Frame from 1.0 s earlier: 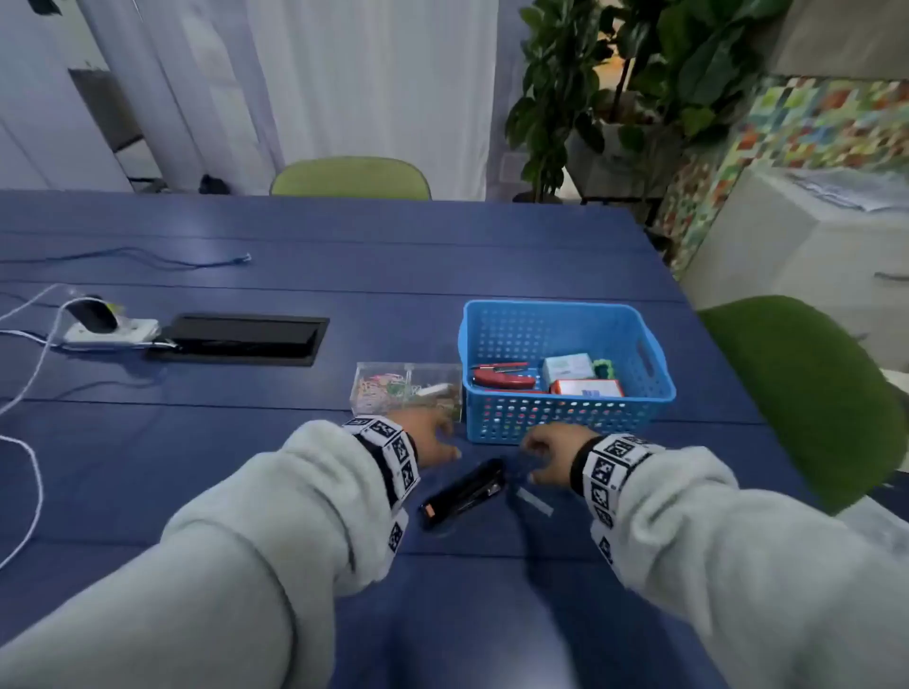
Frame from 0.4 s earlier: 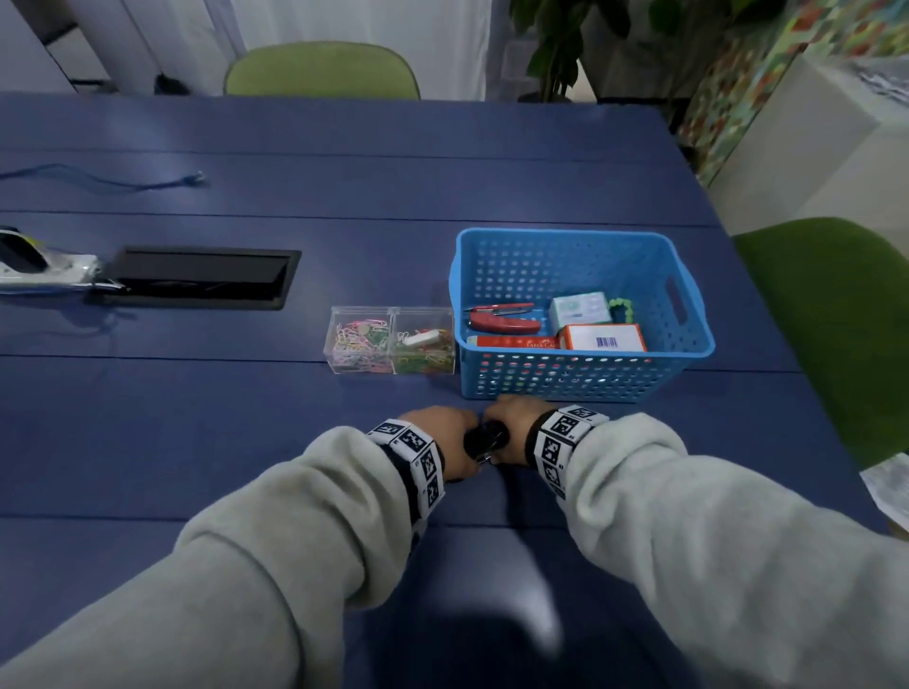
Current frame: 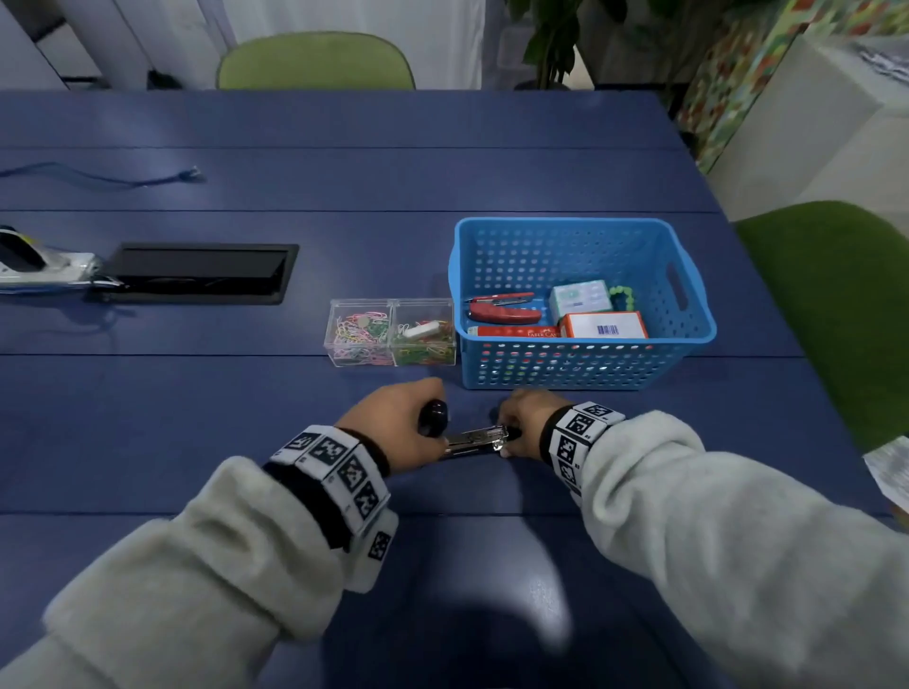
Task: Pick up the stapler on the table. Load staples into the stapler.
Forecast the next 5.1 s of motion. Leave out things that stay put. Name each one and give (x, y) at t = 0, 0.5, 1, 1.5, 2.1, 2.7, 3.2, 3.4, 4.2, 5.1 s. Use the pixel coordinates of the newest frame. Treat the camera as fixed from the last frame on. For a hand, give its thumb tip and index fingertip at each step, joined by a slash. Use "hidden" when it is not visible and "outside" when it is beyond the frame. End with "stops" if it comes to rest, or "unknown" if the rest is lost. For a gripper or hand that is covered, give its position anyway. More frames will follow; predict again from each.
black stapler: (463, 438) (425, 445) (444, 443) (454, 443) (447, 439) (446, 438) (444, 438) (442, 439) (437, 439) (439, 431)
silver strip of staples: hidden hidden hidden (542, 454) (526, 422) (527, 416) (505, 407) (496, 409) (479, 425) hidden
left hand: (445, 440)/(436, 419) (366, 459)/(353, 443) (396, 464)/(402, 429) (404, 459)/(427, 416) (397, 451)/(425, 417) (400, 455)/(427, 422) (399, 456)/(427, 422) (399, 456)/(427, 422) (399, 457)/(427, 421) (382, 440)/(383, 407)
right hand: (498, 451)/(501, 428) (499, 452)/(504, 428) (503, 455)/(506, 430) (553, 468)/(560, 458) (535, 427)/(528, 423) (523, 428)/(530, 420) (497, 417)/(498, 410) (492, 419)/(491, 406) (476, 433)/(476, 423) (497, 427)/(497, 420)

